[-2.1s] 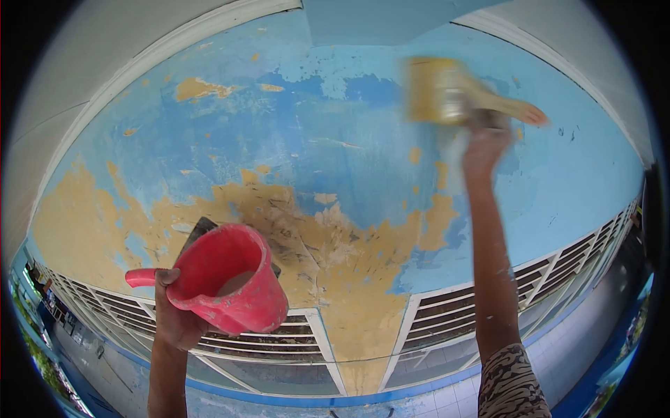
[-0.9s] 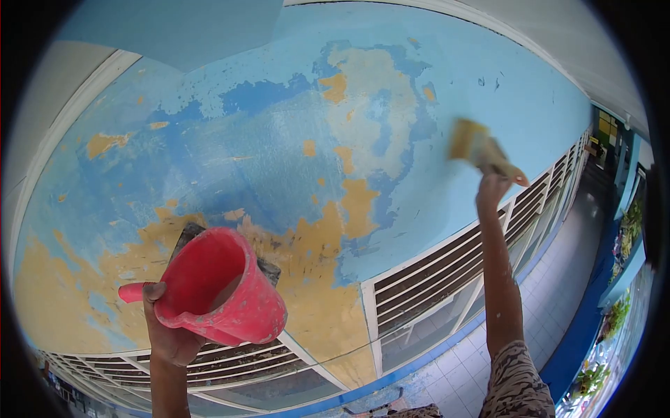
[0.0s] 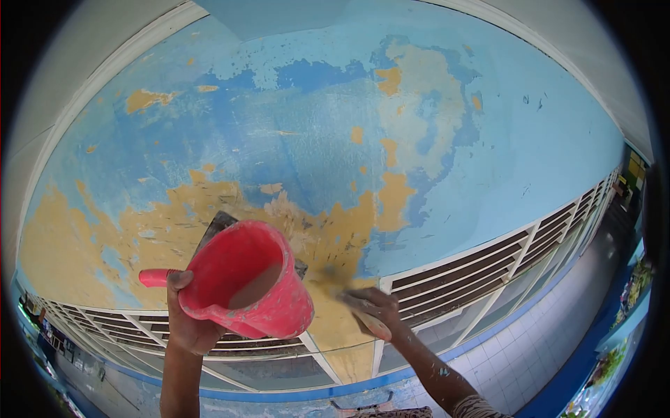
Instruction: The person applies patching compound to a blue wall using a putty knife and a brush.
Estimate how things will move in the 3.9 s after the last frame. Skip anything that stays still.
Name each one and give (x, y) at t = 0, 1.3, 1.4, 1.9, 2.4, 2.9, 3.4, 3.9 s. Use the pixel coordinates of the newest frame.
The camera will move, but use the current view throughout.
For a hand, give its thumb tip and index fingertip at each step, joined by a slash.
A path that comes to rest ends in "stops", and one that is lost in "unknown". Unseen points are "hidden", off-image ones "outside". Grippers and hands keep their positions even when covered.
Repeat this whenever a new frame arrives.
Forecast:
red plastic water scoop: (245, 280) (334, 348) (339, 354) (343, 363) (326, 356) (320, 338) (328, 291) (320, 291)
wide wooden-handled paintbrush: (354, 303) (337, 333) (346, 341) (349, 349) (330, 343) (329, 329) (332, 282) (329, 280)
wide rectangular metal scraper: (223, 225) (301, 319) (307, 321) (312, 330) (398, 313) (411, 242) (401, 213) (402, 218)
left hand: (184, 272)/(227, 254) (298, 355)/(310, 342) (302, 359)/(316, 345) (308, 369)/(325, 354) (291, 363)/(306, 342) (286, 317)/(301, 308) (283, 274)/(293, 260) (267, 273)/(287, 264)
right hand: (360, 303)/(357, 295) (379, 336)/(381, 318) (370, 337)/(368, 322) (361, 347)/(362, 332) (394, 329)/(401, 314) (413, 248)/(418, 222) (403, 233)/(390, 201) (384, 235)/(379, 205)

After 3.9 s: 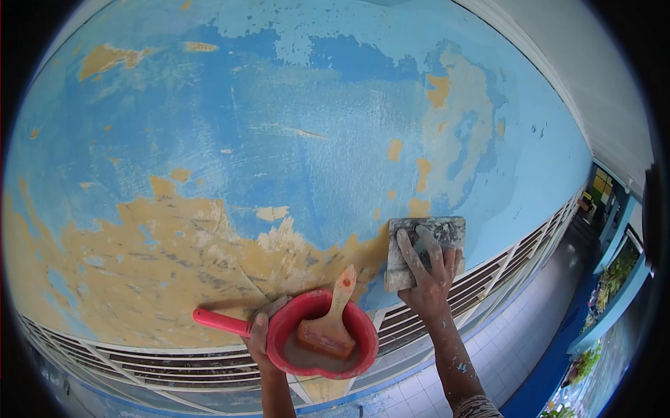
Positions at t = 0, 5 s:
red plastic water scoop: (321, 335) outside
wide wooden-handled paintbrush: (332, 322) outside
wide rectangular metal scraper: (424, 252) (360, 339)
left hand: (254, 317)/(276, 303) (290, 399)/(326, 383)
right hand: (398, 269)/(401, 237) (391, 332)/(404, 310)

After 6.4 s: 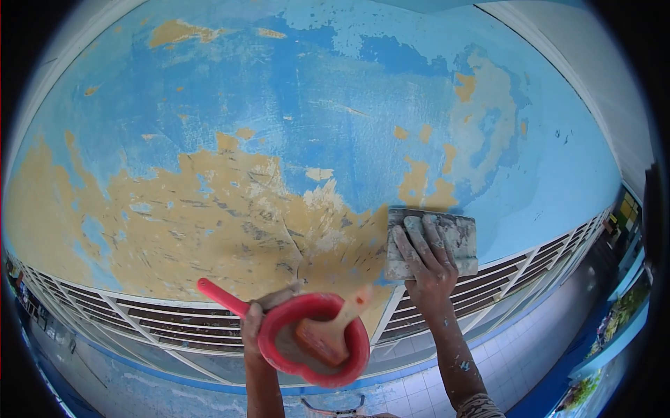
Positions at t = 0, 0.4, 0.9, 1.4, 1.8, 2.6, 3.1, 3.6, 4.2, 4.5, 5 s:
red plastic water scoop: (313, 339) (298, 290) (295, 292) (292, 295) (292, 298) (253, 293) (248, 293) stops
wide wooden-handled paintbrush: (332, 331) (311, 280) (310, 280) (307, 284) (306, 286) (269, 280) stops
wide rectangular metal scraper: (431, 245) (419, 241) (421, 198) (410, 233) (405, 222) (389, 244) (380, 223) (371, 227) (367, 216) (365, 215) (359, 229)
left hand: (249, 306)/(289, 299) (215, 287)/(266, 272) (227, 284)/(275, 276) (210, 285)/(255, 277) (214, 276)/(254, 275) (184, 274)/(222, 271) (182, 266)/(220, 267) (175, 264)/(212, 265) stops
right hand: (414, 265)/(400, 233) (393, 252)/(391, 231) (393, 214)/(401, 192) (382, 246)/(385, 221) (381, 243)/(384, 220) (362, 252)/(367, 229) (357, 250)/(355, 219) (354, 247)/(340, 217) (346, 241)/(332, 204) (334, 237)/(331, 205) (342, 236)/(323, 206)

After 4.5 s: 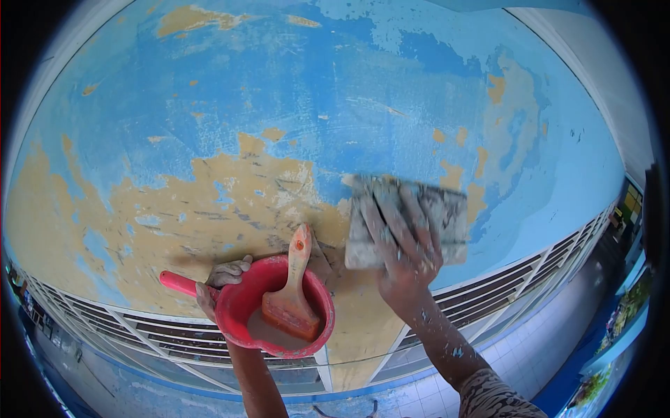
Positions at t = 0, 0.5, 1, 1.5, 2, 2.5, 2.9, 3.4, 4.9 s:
wide rectangular metal scraper: (405, 224) (400, 240) (414, 211) (422, 209) (428, 208) (433, 199) (436, 193) (432, 171) (448, 177)
right hand: (371, 249)/(369, 214) (380, 247)/(362, 216) (395, 227)/(378, 196) (398, 223)/(384, 190) (407, 216)/(392, 184) (405, 212)/(395, 180) (405, 201)/(396, 166) (399, 195)/(394, 149) (423, 198)/(415, 161)

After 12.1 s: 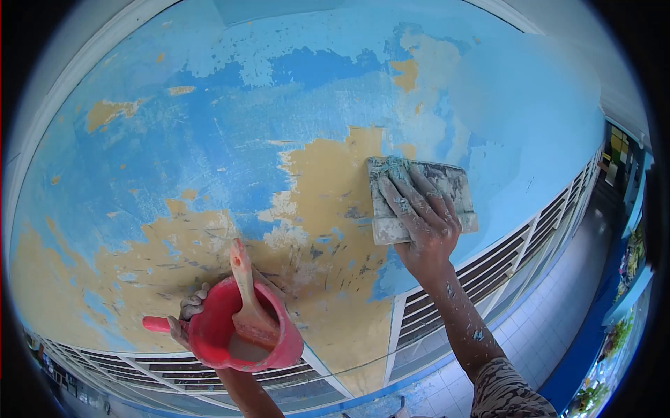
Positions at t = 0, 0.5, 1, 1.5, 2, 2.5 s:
red plastic water scoop: hidden (245, 302) (248, 308) (249, 347) (273, 392) (277, 394)
wide wooden-handled paintbrush: hidden (256, 287) (259, 293) (255, 330) (278, 374) (281, 377)
wide rectangular metal scraper: (422, 201) (401, 144) (392, 166) (370, 122) (371, 170) (369, 182)
right hand: (404, 209)/(384, 176) (386, 170)/(358, 130) (367, 175)/(339, 136) (353, 155)/(319, 112) (338, 181)/(308, 138) (353, 207)/(316, 169)

